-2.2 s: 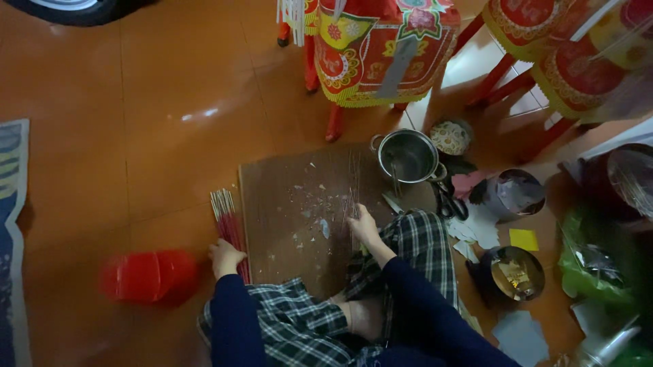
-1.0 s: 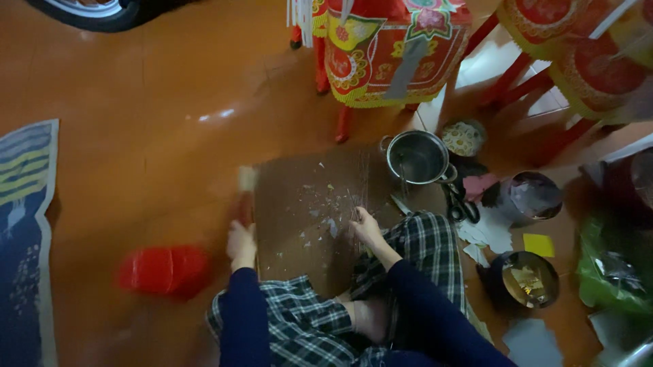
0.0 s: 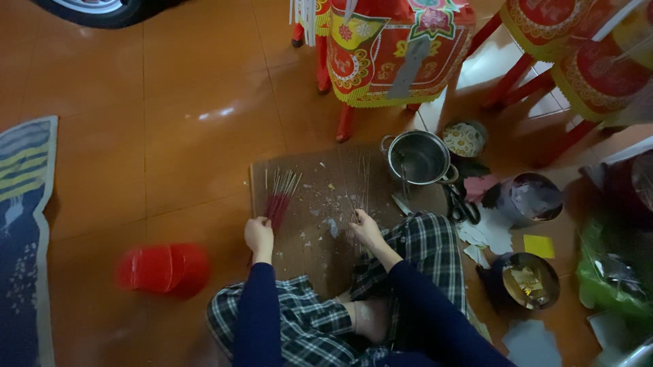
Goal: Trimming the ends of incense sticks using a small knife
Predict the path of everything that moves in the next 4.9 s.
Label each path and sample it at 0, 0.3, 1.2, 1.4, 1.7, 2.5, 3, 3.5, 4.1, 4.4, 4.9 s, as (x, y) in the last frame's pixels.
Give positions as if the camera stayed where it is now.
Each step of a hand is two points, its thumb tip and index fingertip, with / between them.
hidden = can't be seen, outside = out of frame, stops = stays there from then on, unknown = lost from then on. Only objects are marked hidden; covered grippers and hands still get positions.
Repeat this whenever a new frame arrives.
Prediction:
small knife with yellow-green handle: (357, 216) (355, 220) (348, 260) (347, 285) (350, 264) (328, 252) (322, 282) (326, 281) (329, 277) (332, 279) (330, 273)
single red incense stick: hidden (263, 180) (298, 275) (315, 285) hidden hidden (308, 276) (311, 274) hidden hidden hidden
left hand: (270, 221)/(267, 221) (275, 212)/(272, 212) (290, 257)/(292, 249) (308, 275)/(314, 267) (302, 282)/(306, 275) (296, 273)/(300, 265) (304, 269)/(305, 264) (310, 265)/(309, 262) (314, 269)/(314, 259) (314, 266)/(314, 256) (320, 257)/(318, 251)
right hand: (348, 224)/(351, 211) (343, 228)/(344, 224) (342, 271)/(336, 255) (347, 273)/(324, 259) (346, 268)/(341, 252) (319, 260)/(320, 254) (324, 280)/(304, 262) (329, 279)/(310, 263) (331, 278)/(314, 264) (329, 282)/(313, 257) (334, 274)/(315, 250)

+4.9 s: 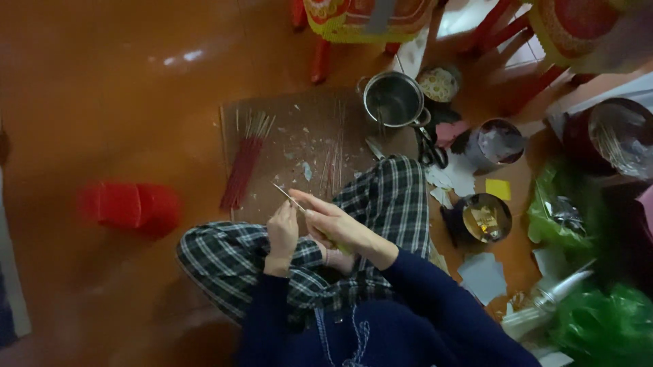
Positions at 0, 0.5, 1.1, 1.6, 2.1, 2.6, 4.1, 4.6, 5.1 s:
small knife with yellow-green handle: (307, 214) (307, 223) (305, 209) (307, 211) (309, 211) (345, 180) (318, 213) (315, 223) (318, 228)
single red incense stick: hidden hidden (283, 199) (247, 199) (284, 172) (343, 139) hidden hidden hidden
single red incense stick: hidden hidden hidden hidden hidden hidden (262, 203) (293, 213) (296, 214)
left hand: (299, 205)/(297, 199) (295, 206)/(294, 196) (290, 202)/(278, 189) (260, 198)/(263, 196) (267, 177)/(261, 175) (236, 171)/(234, 169) (234, 175)/(238, 166) (290, 206)/(294, 199) (295, 206)/(297, 202)
right hand: (310, 215)/(292, 192) (309, 221)/(290, 196) (300, 205)/(287, 191) (301, 205)/(300, 196) (307, 215)/(303, 212) (339, 174)/(336, 173) (306, 226)/(309, 228) (313, 212)/(290, 196) (314, 217)/(292, 202)

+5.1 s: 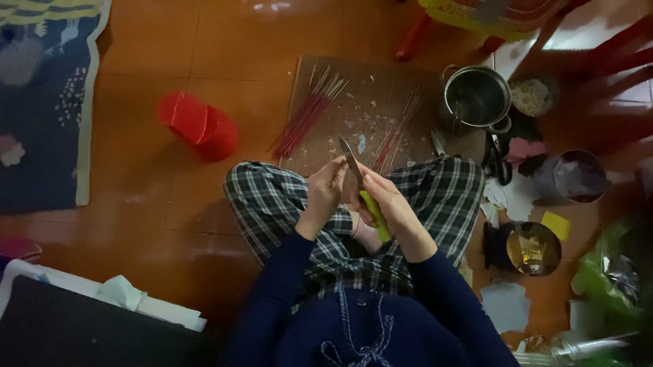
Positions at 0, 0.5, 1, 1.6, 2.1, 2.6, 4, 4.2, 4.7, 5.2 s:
small knife with yellow-green handle: (363, 189) (362, 190) (363, 188) (354, 183) (347, 185) (343, 195) (390, 166) (388, 167) (377, 158) (358, 174)
single red incense stick: (344, 171) (343, 172) (345, 176) (338, 171) (326, 170) (331, 171) (402, 127) hidden hidden hidden
left hand: (346, 163)/(349, 161) (345, 167)/(347, 163) (348, 174)/(355, 167) (342, 171)/(344, 169) (332, 170)/(331, 170) (335, 167)/(332, 162) (284, 125)/(281, 125) (289, 134)/(285, 133) (287, 117)/(286, 119) (328, 134)/(329, 132)
right hand: (364, 177)/(347, 158) (363, 179)/(350, 158) (362, 181)/(352, 170) (355, 175)/(346, 156) (348, 175)/(337, 159) (336, 178)/(327, 167) (381, 149)/(399, 138) (378, 152)/(389, 139) (366, 163)/(367, 155) (349, 183)/(348, 185)

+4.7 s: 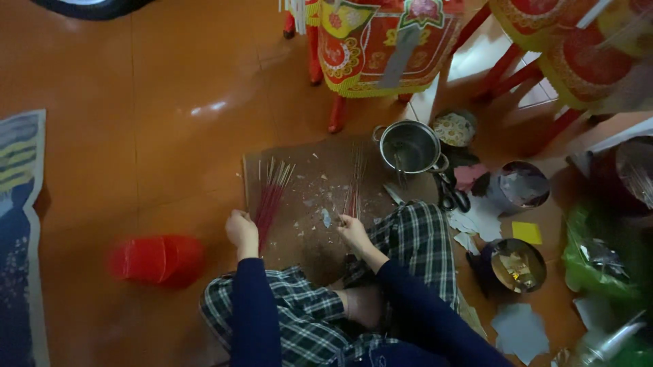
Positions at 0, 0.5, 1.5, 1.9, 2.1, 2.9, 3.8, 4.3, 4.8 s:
small knife with yellow-green handle: (342, 223) (328, 248) (330, 262) (332, 260) (333, 260) (332, 259) (330, 253) (328, 266) (328, 254)
single red incense stick: hidden (270, 214) (312, 250) (315, 250) (314, 248) (318, 247) (311, 245) (308, 246) (262, 217)
left hand: (244, 215)/(245, 216) (286, 223)/(287, 221) (312, 244)/(315, 241) (313, 244)/(315, 241) (313, 244)/(314, 240) (325, 247)/(322, 237) (314, 245)/(312, 242) (308, 240)/(306, 239) (282, 224)/(282, 225)
right hand: (333, 231)/(332, 223) (322, 260)/(322, 263) (330, 256)/(312, 238) (333, 255)/(316, 237) (332, 255)/(315, 237) (333, 252)/(322, 244) (330, 248)/(319, 234) (322, 257)/(314, 246) (317, 256)/(324, 264)

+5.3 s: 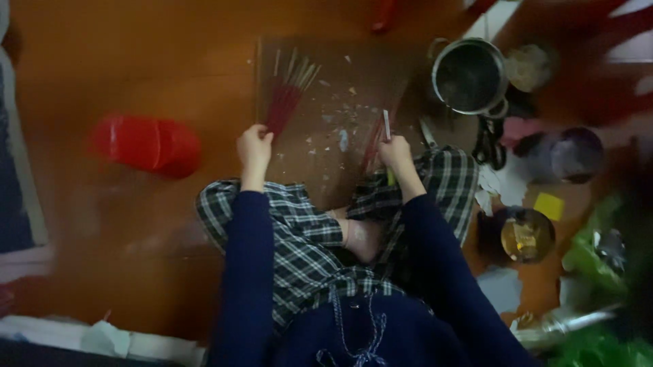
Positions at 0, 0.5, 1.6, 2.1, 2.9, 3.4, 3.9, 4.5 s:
small knife with yellow-green handle: (389, 145) (381, 146) (370, 134) (352, 149) (361, 219) (348, 236) (346, 230) (345, 226)
single red incense stick: (380, 138) (388, 114) hidden hidden hidden hidden hidden hidden
single red incense stick: hidden hidden (283, 90) (284, 92) (317, 206) (322, 209) (323, 203) (322, 202)
left hand: (270, 133)/(264, 128) (265, 115)/(263, 114) (282, 118)/(279, 119) (289, 118)/(287, 106) (324, 199)/(326, 184) (328, 201)/(329, 199) (326, 198)/(326, 191) (321, 198)/(328, 188)
right hand: (379, 145)/(377, 143) (372, 144)/(384, 129) (362, 141)/(370, 125) (342, 164)/(339, 153) (361, 202)/(344, 208) (349, 228)/(331, 201) (345, 224)/(332, 195) (342, 221)/(328, 202)

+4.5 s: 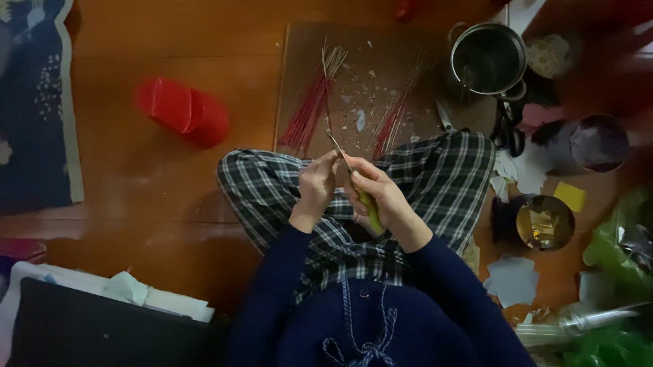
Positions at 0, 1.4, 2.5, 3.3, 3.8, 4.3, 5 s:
small knife with yellow-green handle: (355, 180) (340, 184) (403, 132) (362, 170) (360, 182) stops
single red incense stick: (336, 163) (326, 157) (413, 100) hidden hidden hidden hidden
single red incense stick: (328, 94) (328, 94) (332, 107) (314, 124) (334, 168) (338, 170) (344, 169)
left hand: (334, 160)/(341, 150) (327, 149)/(327, 144) (342, 141)/(333, 141) (304, 99)/(302, 93) (338, 161)/(339, 156) (342, 163)/(342, 161) (345, 169)/(344, 161)
right hand: (352, 175)/(341, 157) (326, 166)/(323, 155) (400, 129)/(400, 133) (353, 178)/(351, 175) (359, 174)/(345, 151) (361, 180)/(347, 159) (359, 181)/(349, 167)

